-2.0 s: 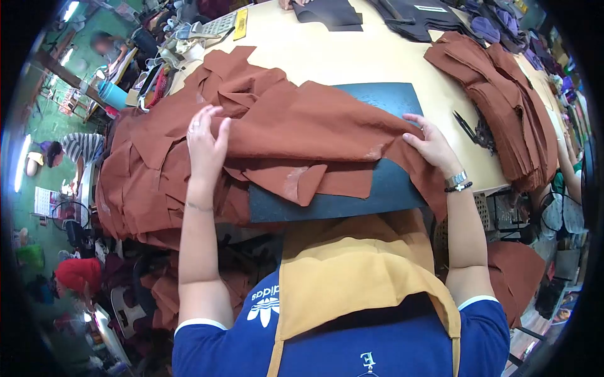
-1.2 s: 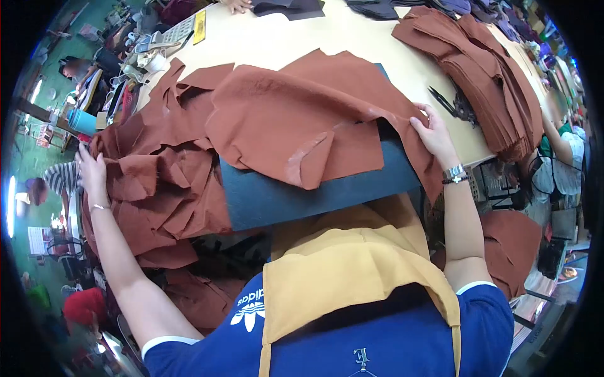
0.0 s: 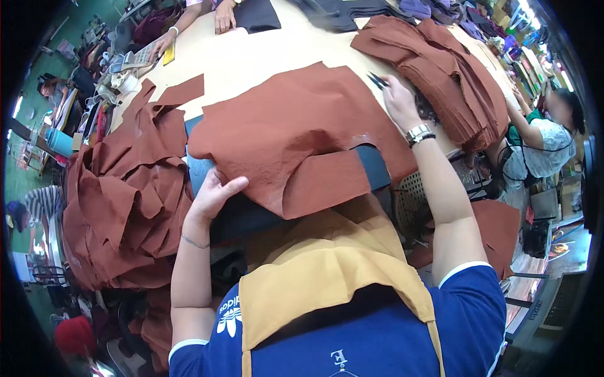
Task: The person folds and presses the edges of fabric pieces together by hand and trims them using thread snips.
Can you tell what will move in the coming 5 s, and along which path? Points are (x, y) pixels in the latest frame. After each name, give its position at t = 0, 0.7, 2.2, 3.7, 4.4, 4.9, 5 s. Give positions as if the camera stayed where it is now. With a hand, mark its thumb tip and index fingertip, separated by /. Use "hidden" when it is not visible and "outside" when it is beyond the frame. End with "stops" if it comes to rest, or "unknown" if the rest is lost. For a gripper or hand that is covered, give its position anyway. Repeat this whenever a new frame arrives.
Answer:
rust-brown U-shaped fabric piece: (288, 118) (272, 104) (278, 106) (260, 118) (241, 105) stops
black thread snips: (379, 82) (299, 74) (277, 167) (282, 117) (328, 133) (320, 125) (321, 128)
left hand: (243, 178)/(243, 155) (236, 157)/(241, 148) (234, 164)/(234, 150) (192, 182)/(168, 154) (287, 125)/(285, 124) stops
right hand: (384, 87)/(381, 79) (288, 80)/(299, 70) (277, 157)/(268, 174) (274, 127)/(283, 112) (326, 120)/(315, 132) (321, 114)/(309, 124) (322, 116)/(310, 126)

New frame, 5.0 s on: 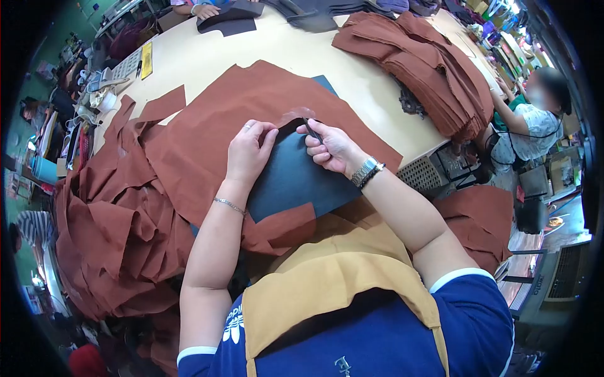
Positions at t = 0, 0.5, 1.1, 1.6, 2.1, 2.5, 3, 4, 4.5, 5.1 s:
rust-brown U-shaped fabric piece: (225, 113) (221, 115) (221, 114) (223, 110) (232, 129) (221, 138) (228, 164) (272, 183) (274, 187) (266, 181)
black thread snips: (312, 133) (311, 133) (307, 133) (348, 122) (388, 100) stops
left hand: (275, 130)/(271, 129) (274, 129)/(270, 129) (274, 130)/(271, 129) (272, 143)/(272, 130) (245, 100)/(213, 92) (246, 181)/(214, 131) (322, 174)/(312, 146) (292, 143)/(302, 142) (287, 143)/(302, 144) (271, 131)/(282, 131)
right hand: (311, 120)/(299, 132) (309, 121)/(298, 133) (305, 121)/(294, 134) (343, 103)/(334, 115) (299, 178)/(303, 141) (354, 147)/(349, 128) (394, 102)/(384, 89) (344, 146)/(331, 141) (331, 155)/(318, 142) (324, 156)/(311, 142)

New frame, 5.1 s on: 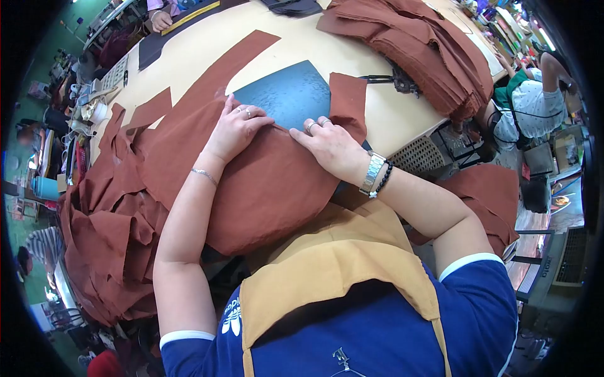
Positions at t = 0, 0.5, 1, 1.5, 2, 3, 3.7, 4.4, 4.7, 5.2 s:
rust-brown U-shaped fabric piece: (255, 174) (255, 175) (250, 174) (285, 168) (301, 160) (296, 170) (295, 170) (278, 199) (277, 198) (280, 206)
left hand: (256, 123)/(268, 122) (259, 122)/(267, 115) (224, 161)/(196, 138) (297, 213)/(275, 166) (321, 224)/(300, 178) (261, 145)/(261, 133) (261, 149)/(261, 140) (245, 176)/(246, 169) (246, 177)/(246, 168) (228, 190)/(231, 185)
right hand: (311, 145)/(297, 131) (313, 143)/(302, 135) (333, 115)/(325, 111) (307, 110)/(310, 99) (317, 68)/(330, 60) (295, 117)/(286, 106) (293, 135)/(288, 99) (277, 197)/(260, 151) (268, 175)/(259, 145) (263, 199)/(245, 171)

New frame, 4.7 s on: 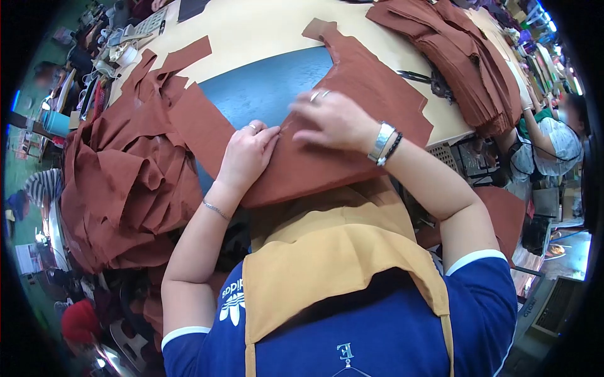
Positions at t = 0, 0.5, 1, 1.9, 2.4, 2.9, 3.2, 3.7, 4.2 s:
rust-brown U-shaped fabric piece: (302, 165) (303, 174) (302, 179) (301, 180) (299, 183) (297, 184) (292, 186) (296, 182) (301, 157)
left hand: (274, 138)/(276, 130) (254, 147)/(257, 143) (240, 148)/(250, 146) (250, 154)/(247, 150) (245, 155)/(242, 154) (238, 158)/(241, 155) (230, 159)/(234, 157) (226, 160)/(230, 157) (233, 197)/(209, 190)
right hand: (299, 140)/(295, 109) (288, 163)/(276, 131) (285, 173)/(271, 136) (276, 180)/(265, 159) (276, 182)/(265, 161) (275, 178)/(261, 146) (273, 178)/(260, 151) (262, 185)/(247, 153) (295, 166)/(288, 132)

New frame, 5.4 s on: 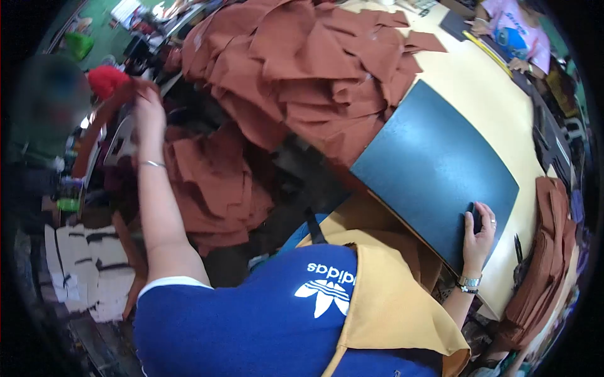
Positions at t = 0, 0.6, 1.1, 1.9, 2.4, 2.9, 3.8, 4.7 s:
black thread snips: (518, 252) (518, 252) (518, 252) (518, 252) hidden hidden (536, 266) (480, 182)
rust-brown U-shaped fabric piece: hidden (251, 39) (420, 38) (470, 186) (523, 175) (495, 144) (504, 150) (508, 155)
left hand: (150, 88)/(148, 99) (220, 62)/(208, 52) (475, 117)/(471, 111) (407, 187)/(419, 184) (473, 49)/(477, 42) (460, 142)/(451, 137) (468, 154)/(467, 157) (467, 148)/(468, 151)
right hand: (470, 215)/(477, 204) (469, 215)/(477, 208) (472, 216)/(494, 201) (489, 232)/(494, 221) unknown

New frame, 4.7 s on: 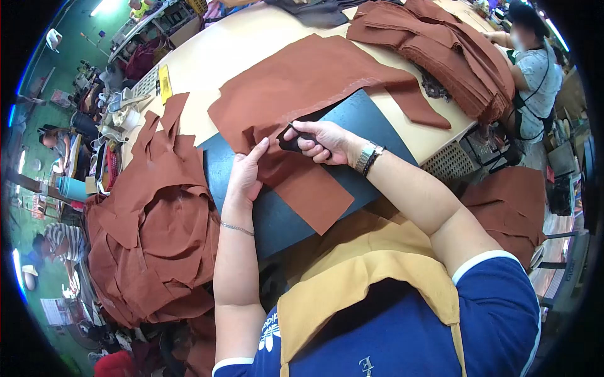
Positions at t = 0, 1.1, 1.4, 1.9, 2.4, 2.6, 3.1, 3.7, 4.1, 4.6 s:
black thread snips: (302, 137) (308, 141) (307, 140) (306, 141) (305, 141) (309, 141) (281, 146) (350, 136) (332, 130) (330, 128)
rust-brown U-shaped fabric piece: (293, 83) (293, 84) (292, 82) (290, 82) (291, 82) (292, 82) (257, 132) (234, 164) (230, 170) (230, 174)
left hand: (264, 138)/(270, 134) (265, 139)/(265, 130) (266, 140)/(266, 131) (265, 139)/(268, 133) (267, 140)/(271, 134) (265, 142)/(267, 135) (214, 231)/(168, 214) (299, 145)/(293, 143) (294, 142)/(290, 141) (294, 142)/(290, 142)
right hand: (295, 122)/(288, 138) (295, 126)/(288, 144) (294, 127)/(289, 142) (292, 126)/(287, 144) (291, 128)/(286, 144) (297, 127)/(292, 144) (284, 155)/(285, 139) (330, 118)/(324, 134) (315, 119)/(309, 136) (315, 120)/(309, 136)

